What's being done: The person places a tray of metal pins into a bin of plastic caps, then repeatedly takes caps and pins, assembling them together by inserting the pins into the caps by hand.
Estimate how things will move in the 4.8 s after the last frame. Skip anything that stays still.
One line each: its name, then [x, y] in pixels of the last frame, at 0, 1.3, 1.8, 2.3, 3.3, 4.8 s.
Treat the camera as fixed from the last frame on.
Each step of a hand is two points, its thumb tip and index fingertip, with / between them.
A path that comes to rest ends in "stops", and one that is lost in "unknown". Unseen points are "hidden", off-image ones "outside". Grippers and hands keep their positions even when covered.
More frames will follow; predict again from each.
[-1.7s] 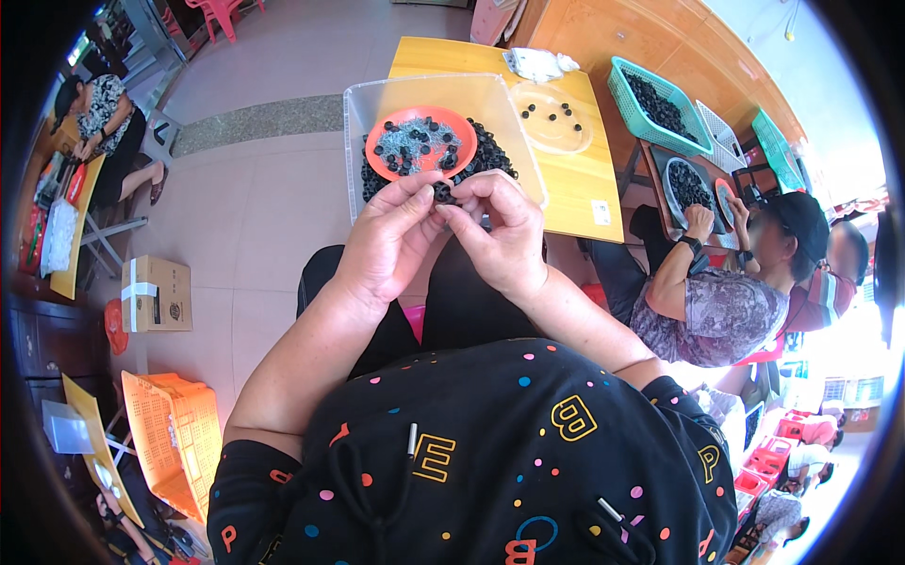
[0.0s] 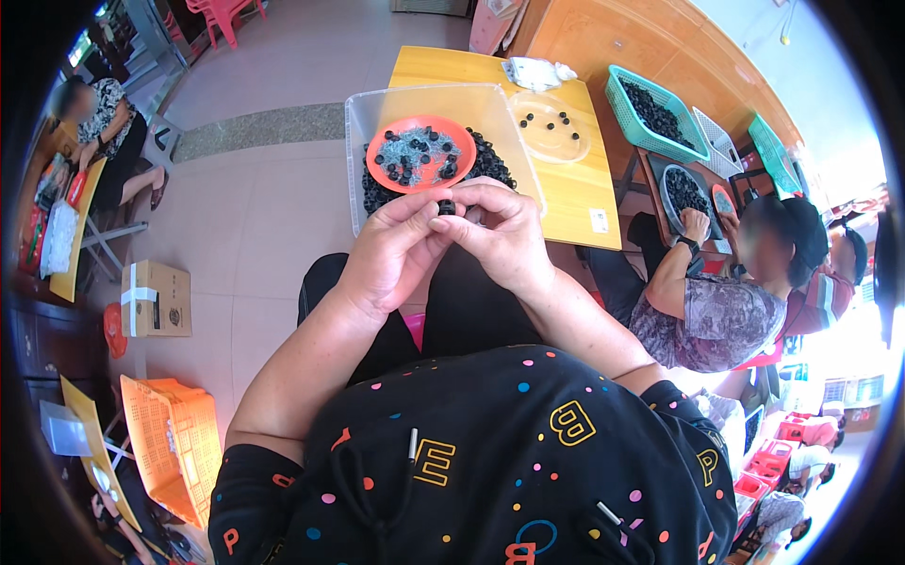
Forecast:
black plastic cap assembly: [445, 208] [499, 178] [524, 131] [498, 93] stops
left hand: [431, 203]/[450, 190] [449, 193]/[458, 168] [406, 181]/[413, 173] [410, 178]/[417, 175] [400, 186]/[408, 183] [397, 183]/[404, 183]
right hand: [443, 222]/[448, 196] [487, 188]/[496, 172] [523, 137]/[524, 132] [482, 163]/[477, 164] [472, 184]/[463, 176] [442, 161]/[439, 157]

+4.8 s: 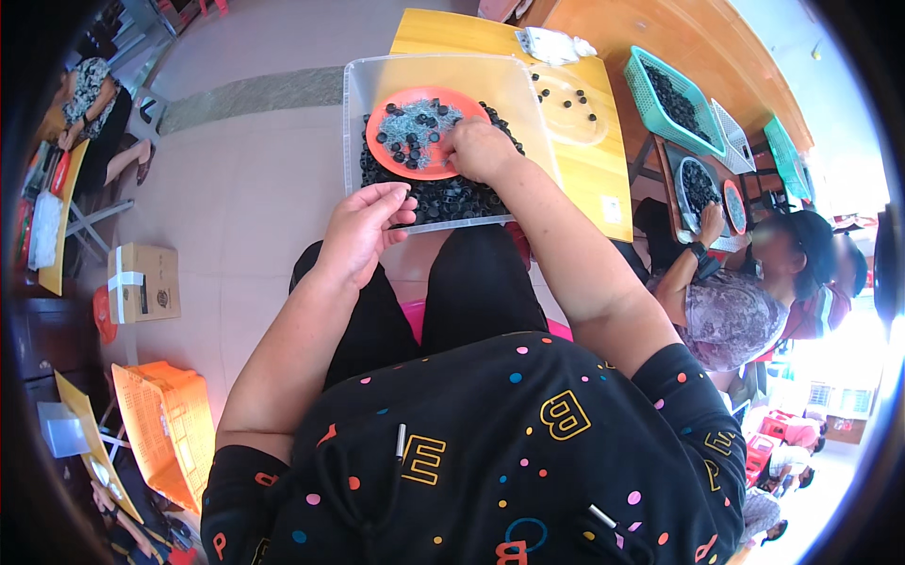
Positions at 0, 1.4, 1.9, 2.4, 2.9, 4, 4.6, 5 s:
black plastic cap assembly: hidden hidden [407, 213] [398, 215] hidden [471, 191] [485, 284] [486, 297]
left hand: [403, 187]/[411, 184] [404, 194]/[414, 180] [401, 207]/[409, 194] [397, 206]/[407, 196] [411, 168]/[416, 156] [452, 185]/[461, 172] [456, 253]/[471, 227] [461, 266]/[480, 238]
right hand: [456, 151]/[451, 145] [429, 186]/[421, 182] [431, 200]/[421, 198] [416, 212]/[413, 203] [458, 176]/[451, 159] [504, 197]/[505, 185] [495, 276]/[498, 262] [489, 284]/[497, 261]

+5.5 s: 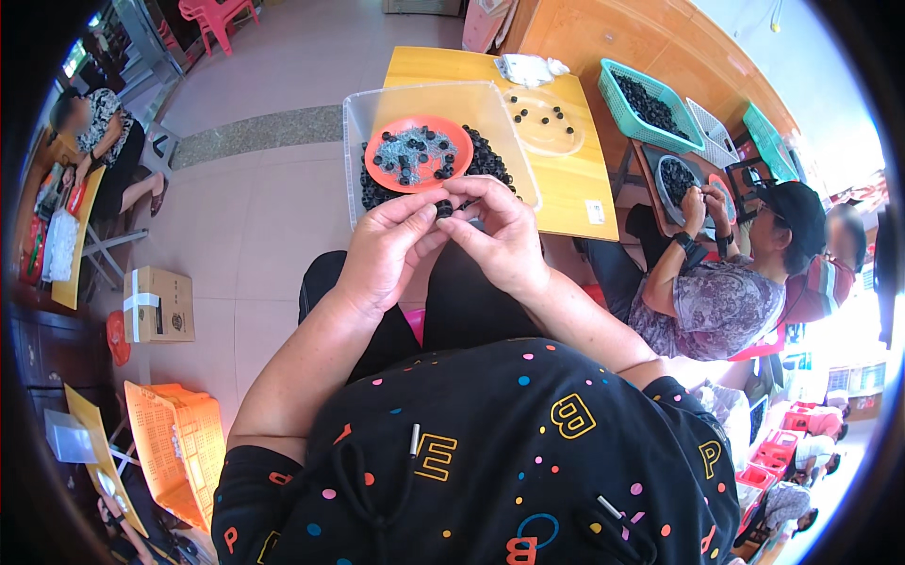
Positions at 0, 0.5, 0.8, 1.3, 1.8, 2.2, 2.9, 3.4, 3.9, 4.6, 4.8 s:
black plastic cap assembly: [444, 209] [445, 213] [449, 212] [454, 208] [461, 201] [466, 187] [547, 143] [551, 85] stops
left hand: [427, 202]/[445, 190] [433, 207]/[451, 192] [438, 207]/[457, 192] [444, 203]/[465, 191] [460, 216]/[463, 178] [459, 196]/[458, 158] [430, 173]/[436, 167] [437, 138]/[436, 134] [426, 141]/[425, 140] [452, 116]/[456, 121] [465, 118]/[468, 123]
right hand: [452, 220]/[453, 183] [451, 224]/[448, 190] [455, 223]/[448, 193] [458, 215]/[453, 192] [464, 203]/[458, 188] [470, 197]/[463, 178] [553, 130]/[552, 134] [495, 124]/[493, 126] [485, 143]/[484, 141] [476, 130]/[481, 129] [471, 129]/[475, 127]

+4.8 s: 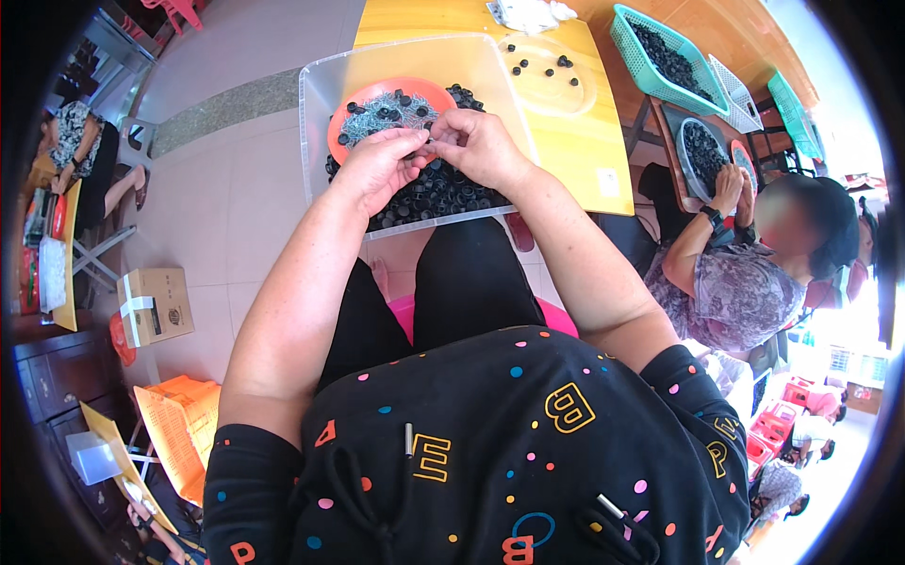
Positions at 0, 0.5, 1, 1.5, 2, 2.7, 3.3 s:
black cap with metal pin: [428, 140] [422, 147] [412, 162] hidden hidden [426, 136] [418, 148]
left hand: [424, 129]/[430, 134] [419, 139]/[428, 142] [411, 150]/[416, 157] [400, 145]/[401, 148] [421, 141]/[411, 140] [423, 138]/[424, 142] [417, 146]/[421, 138]
right hand: [435, 143]/[440, 138] [437, 147]/[431, 140] [427, 160]/[431, 160] [440, 135]/[444, 131] [454, 111]/[456, 109] [439, 126]/[441, 125] [427, 143]/[432, 139]

